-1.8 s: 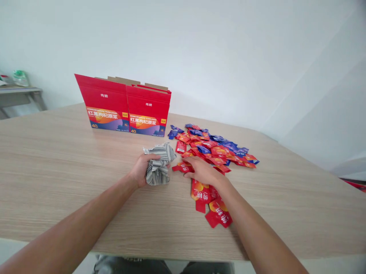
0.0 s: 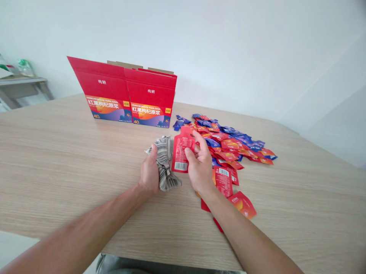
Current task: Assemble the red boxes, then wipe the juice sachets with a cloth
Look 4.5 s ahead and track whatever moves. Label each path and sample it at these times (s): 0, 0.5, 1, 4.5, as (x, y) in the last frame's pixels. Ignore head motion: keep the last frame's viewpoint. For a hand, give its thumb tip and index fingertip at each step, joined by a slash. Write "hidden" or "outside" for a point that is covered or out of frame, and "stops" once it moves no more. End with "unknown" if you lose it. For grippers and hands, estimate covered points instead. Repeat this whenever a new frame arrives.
grey striped cloth: (165, 163) (164, 170) (160, 159) (169, 165)
red juice sachet: (183, 151) (169, 156) (169, 163) (115, 140)
left hand: (157, 142)/(175, 140) (161, 145)/(172, 143) (152, 140)/(168, 142) (162, 145)/(171, 144)
right hand: (184, 147)/(190, 130) (157, 154)/(165, 141) (162, 171)/(157, 146) (177, 142)/(185, 135)

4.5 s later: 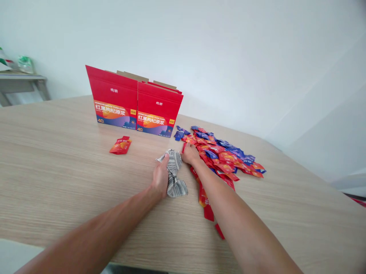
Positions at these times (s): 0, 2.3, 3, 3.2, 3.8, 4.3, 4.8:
grey striped cloth: (174, 174) (166, 170) (167, 177) (166, 175) (163, 161) (167, 168) (167, 168)
red juice sachet: (185, 148) (171, 165) (170, 155) (167, 159) (166, 168) (181, 150) (166, 161)
left hand: (168, 153)/(177, 153) (159, 150)/(170, 155) (164, 152)/(178, 152) (162, 151)/(174, 156) (154, 148)/(165, 153) (159, 150)/(173, 149) (158, 151)/(173, 152)
right hand: (179, 152)/(186, 145) (168, 175)/(161, 152) (167, 161)/(168, 152) (160, 164)/(163, 154) (160, 171)/(158, 173) (180, 154)/(172, 151) (165, 166)/(164, 166)

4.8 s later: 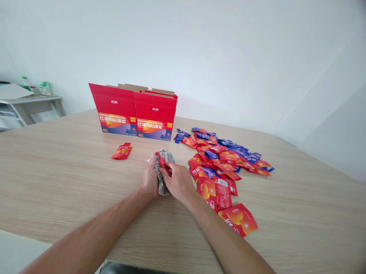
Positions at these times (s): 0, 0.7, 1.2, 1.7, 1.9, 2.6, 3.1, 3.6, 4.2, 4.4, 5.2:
grey striped cloth: (164, 170) (173, 183) (173, 188) (174, 186) (172, 181) (171, 174) (171, 174) (172, 174) (171, 174) (171, 174) hidden
red juice sachet: (163, 164) (157, 145) (142, 152) (136, 149) stops
red juice sachet: hidden hidden hidden hidden hidden hidden hidden (213, 165) (209, 166) (188, 157) (164, 167)
left hand: (155, 155)/(169, 154) (168, 156)/(174, 158) (170, 161)/(174, 162) (172, 164)/(175, 161) (170, 161)/(177, 158) (164, 158)/(174, 158) stops
right hand: (161, 168)/(162, 169) (160, 140)/(158, 142) (141, 149)/(141, 147) (145, 147)/(144, 147) (168, 147)/(167, 145) (225, 165)/(218, 159) (211, 156)/(212, 157) (207, 167)/(216, 152) (208, 153)/(210, 157) (188, 154)/(189, 156) (161, 179)/(153, 169)

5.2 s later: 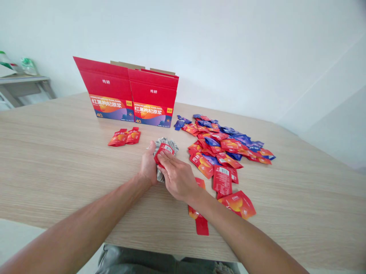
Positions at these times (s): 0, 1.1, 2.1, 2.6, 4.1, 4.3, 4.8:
grey striped cloth: hidden (170, 163) (172, 167) (166, 161) (174, 168) (175, 173) (176, 174)
red juice sachet: (163, 155) (165, 160) (180, 153) (169, 161) (160, 127) (148, 132) (143, 136)
right hand: (160, 166)/(151, 157) (149, 167)/(160, 143) (164, 158)/(173, 140) (159, 163)/(159, 147) (162, 125)/(164, 129) (149, 133)/(147, 132) (151, 136)/(152, 140)

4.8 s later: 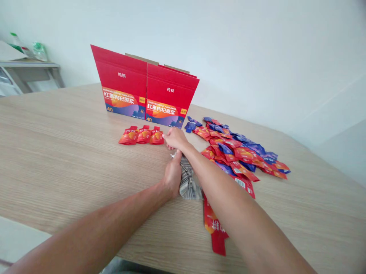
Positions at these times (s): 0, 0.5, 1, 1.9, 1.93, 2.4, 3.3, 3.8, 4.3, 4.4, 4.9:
grey striped cloth: (189, 180) (187, 169) (183, 168) (182, 165) (182, 166) (185, 182) (183, 167) (179, 154) (178, 166) (181, 165) (181, 168)
red juice sachet: (214, 222) (214, 222) (209, 211) (181, 154) (181, 154) (186, 155) (200, 152) (184, 153) (198, 157) (203, 147) (201, 153)
left hand: (181, 149)/(189, 151) (178, 147)/(192, 149) (173, 148)/(188, 150) (176, 145)/(189, 144) (177, 144)/(190, 143) (183, 145)/(193, 141) (175, 145)/(190, 145) (173, 147)/(190, 147) (171, 145)/(190, 145) (174, 146)/(192, 147) (175, 146)/(194, 147)
right hand: (163, 136)/(164, 141) (213, 195)/(206, 176) (208, 215)/(214, 196) (167, 159)/(174, 144) (168, 157)/(176, 143) (172, 154)/(179, 140) (202, 151)/(197, 138) (165, 163)/(176, 146) (194, 156)/(192, 140) (193, 156)/(192, 139) (199, 155)/(201, 139)

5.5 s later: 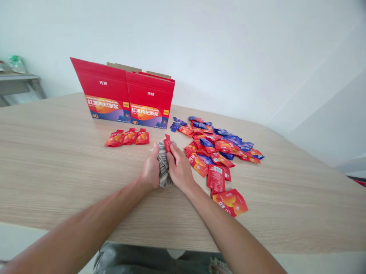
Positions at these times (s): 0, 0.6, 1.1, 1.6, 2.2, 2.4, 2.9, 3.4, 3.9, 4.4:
grey striped cloth: (164, 164) (170, 167) (175, 173) (174, 175) (173, 164) (179, 157) (178, 156) (171, 151) (171, 164) (176, 159)
red juice sachet: (168, 145) (182, 143) (159, 135) (151, 136) stops
red juice sachet: (198, 164) hidden hidden hidden (196, 160) (193, 161) (186, 145) (180, 145) (174, 148) (179, 144)
left hand: (157, 145)/(173, 145) (161, 147)/(175, 149) (169, 150)/(179, 150) (169, 150)/(180, 151) (166, 146)/(176, 147) (169, 142)/(179, 142) (185, 145)/(188, 145) (175, 144)/(181, 142) (166, 138)/(175, 147) (175, 143)/(181, 146)
right hand: (168, 154)/(167, 144) (184, 143)/(180, 142) (160, 136)/(157, 136) (154, 137)/(156, 137) (193, 167)/(196, 153) (192, 167)/(191, 154) (184, 145)/(183, 138) (176, 150)/(173, 144) (178, 155)/(173, 147) (179, 149)/(175, 142)

